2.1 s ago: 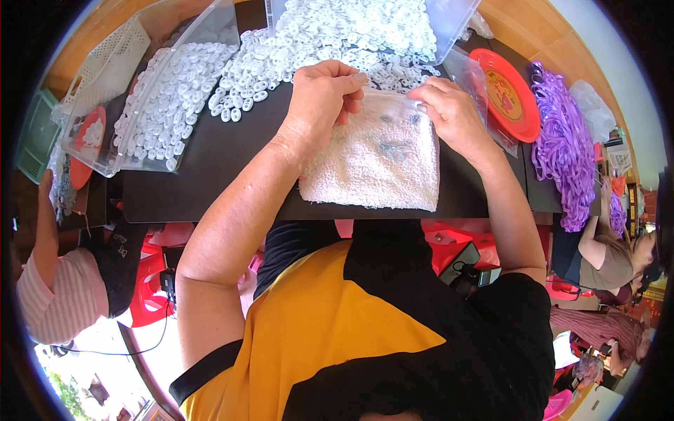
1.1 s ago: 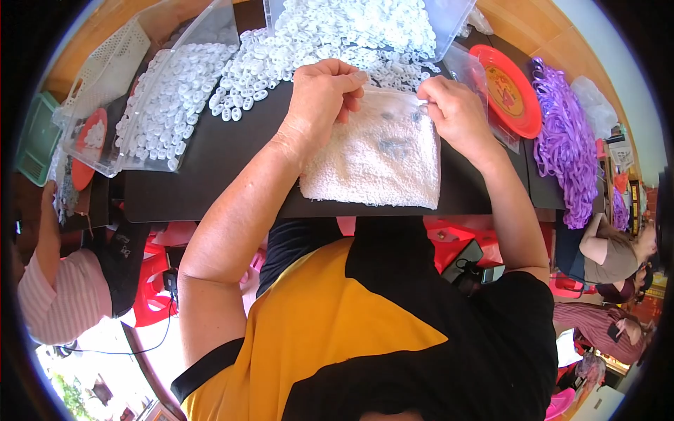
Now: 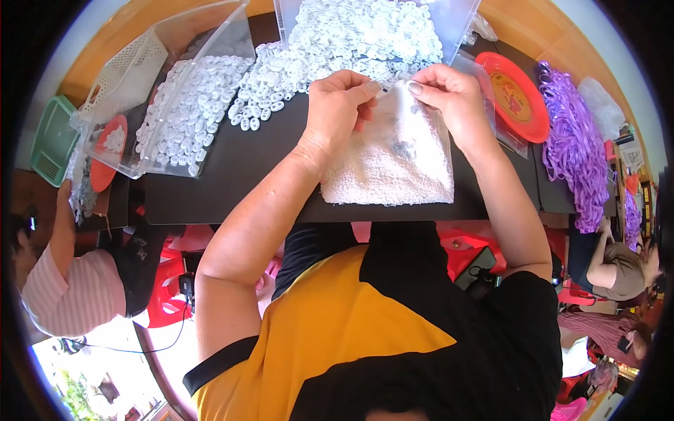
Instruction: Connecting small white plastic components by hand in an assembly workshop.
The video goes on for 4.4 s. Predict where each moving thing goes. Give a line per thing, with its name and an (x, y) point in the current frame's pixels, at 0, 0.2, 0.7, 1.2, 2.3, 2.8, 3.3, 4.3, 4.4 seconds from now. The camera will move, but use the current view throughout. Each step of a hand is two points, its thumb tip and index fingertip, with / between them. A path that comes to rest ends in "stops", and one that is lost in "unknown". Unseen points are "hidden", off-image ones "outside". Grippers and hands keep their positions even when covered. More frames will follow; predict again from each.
small white oval plastic component: (408, 84) (407, 75) (433, 109) (428, 117) (399, 81) (396, 85) stops
right hand: (411, 87)/(411, 85) (413, 78)/(410, 75) (441, 106)/(442, 103) (436, 118)/(434, 112) (404, 81)/(400, 81) unknown

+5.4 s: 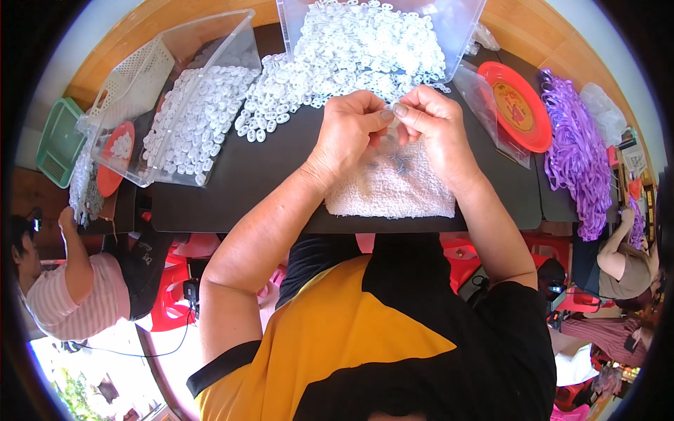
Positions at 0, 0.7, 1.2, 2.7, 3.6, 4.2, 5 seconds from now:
small white oval plastic component: (393, 107) (395, 104) (396, 106) (406, 100) (409, 101) (469, 130) (469, 133)
right hand: (400, 105)/(402, 113) (403, 100)/(399, 112) (400, 102)/(396, 113) (412, 97)/(406, 105) (414, 97)/(408, 107) (472, 130)/(477, 129) (475, 136)/(479, 135)

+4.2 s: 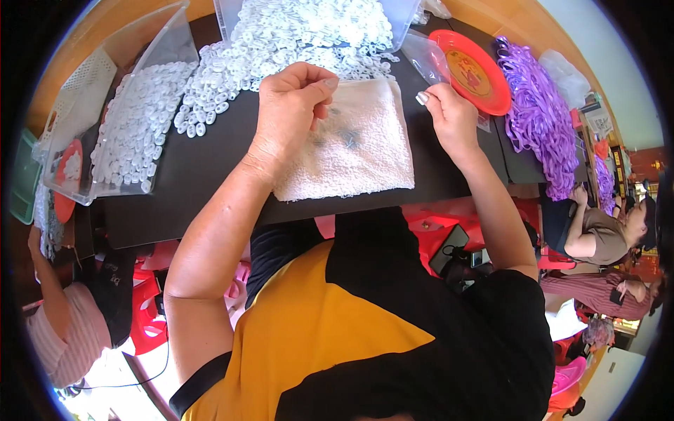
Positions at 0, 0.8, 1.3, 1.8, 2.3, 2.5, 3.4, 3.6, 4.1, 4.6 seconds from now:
small white oval plastic component: (421, 98) (422, 101) (419, 103) (421, 100) (417, 99) (420, 91) (368, 104) (365, 102) (358, 100) (357, 101)
left hand: (334, 82)/(336, 85) (335, 84)/(337, 87) (338, 85)/(341, 87) (338, 84)/(342, 85) (345, 79)/(348, 78) (362, 93)/(367, 84) (367, 117)/(364, 98) (365, 118)/(362, 99) (367, 115)/(357, 95) (363, 116)/(351, 102)
right hand: (424, 97)/(430, 96) (428, 104)/(432, 102) (426, 105)/(430, 105) (426, 100)/(433, 103) (417, 100)/(429, 105) (421, 91)/(428, 106) (373, 96)/(372, 109) (370, 96)/(369, 108) (364, 89)/(362, 103) (365, 94)/(366, 108)

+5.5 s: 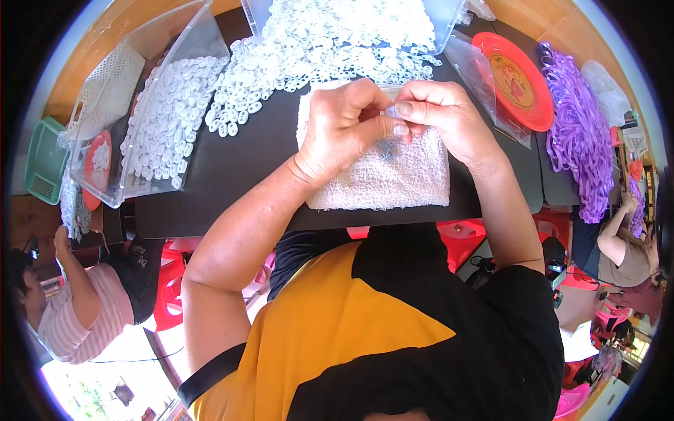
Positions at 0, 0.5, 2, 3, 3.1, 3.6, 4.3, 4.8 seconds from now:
small white oval plastic component: (392, 112) (398, 113) (394, 99) (399, 98) (400, 99) (404, 108) (395, 94) (446, 357)
left hand: (400, 128)/(384, 114) (392, 125)/(388, 115) (388, 102)/(391, 106) (393, 108)/(392, 92) (394, 113)/(395, 92) (406, 118)/(402, 109) (391, 102)/(391, 92) (411, 326)/(424, 309)
right hand: (400, 109)/(400, 123) (406, 105)/(408, 119) (399, 95)/(397, 91) (412, 91)/(410, 80) (413, 92)/(408, 82) (414, 96)/(395, 95) (407, 97)/(403, 92) (398, 98)/(403, 95)

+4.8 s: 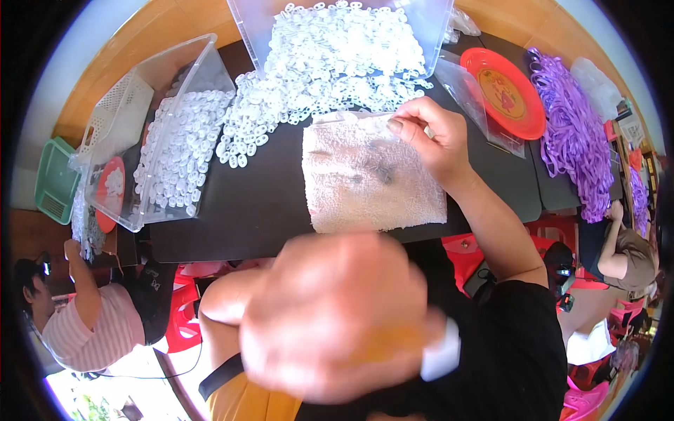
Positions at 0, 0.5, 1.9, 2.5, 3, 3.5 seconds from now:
left hand: (409, 325)/(419, 308) outside (260, 402)/(242, 368) (242, 369)/(215, 368) (264, 387)/(223, 355) (348, 384)/(343, 348)

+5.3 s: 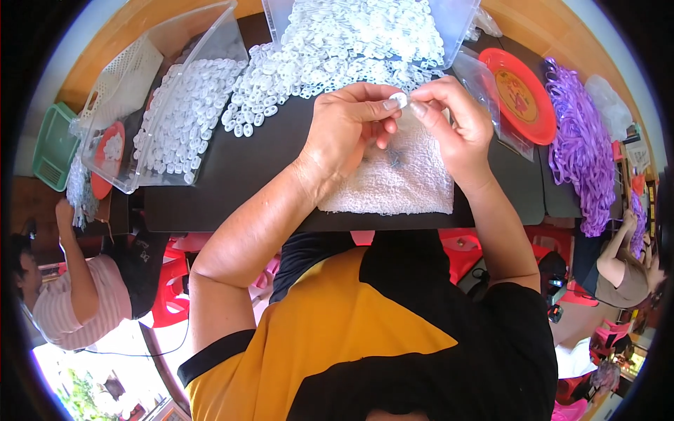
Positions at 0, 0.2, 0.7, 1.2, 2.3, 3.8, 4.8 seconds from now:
small white oval plastic component: (398, 100) (403, 105) (410, 113) (411, 119) (423, 106) (332, 119) (370, 74)
left hand: (395, 98)/(400, 98) (399, 106)/(400, 99) (410, 126)/(404, 104) (409, 131)/(406, 114) (407, 133)/(403, 104) (336, 62)/(335, 62) (369, 74)/(367, 82)
right hand: (417, 106)/(420, 99) (419, 97)/(419, 96) (419, 100)/(413, 109) (418, 106)/(412, 120) (421, 104)/(418, 109) (332, 227)/(314, 217) (395, 73)/(392, 65)

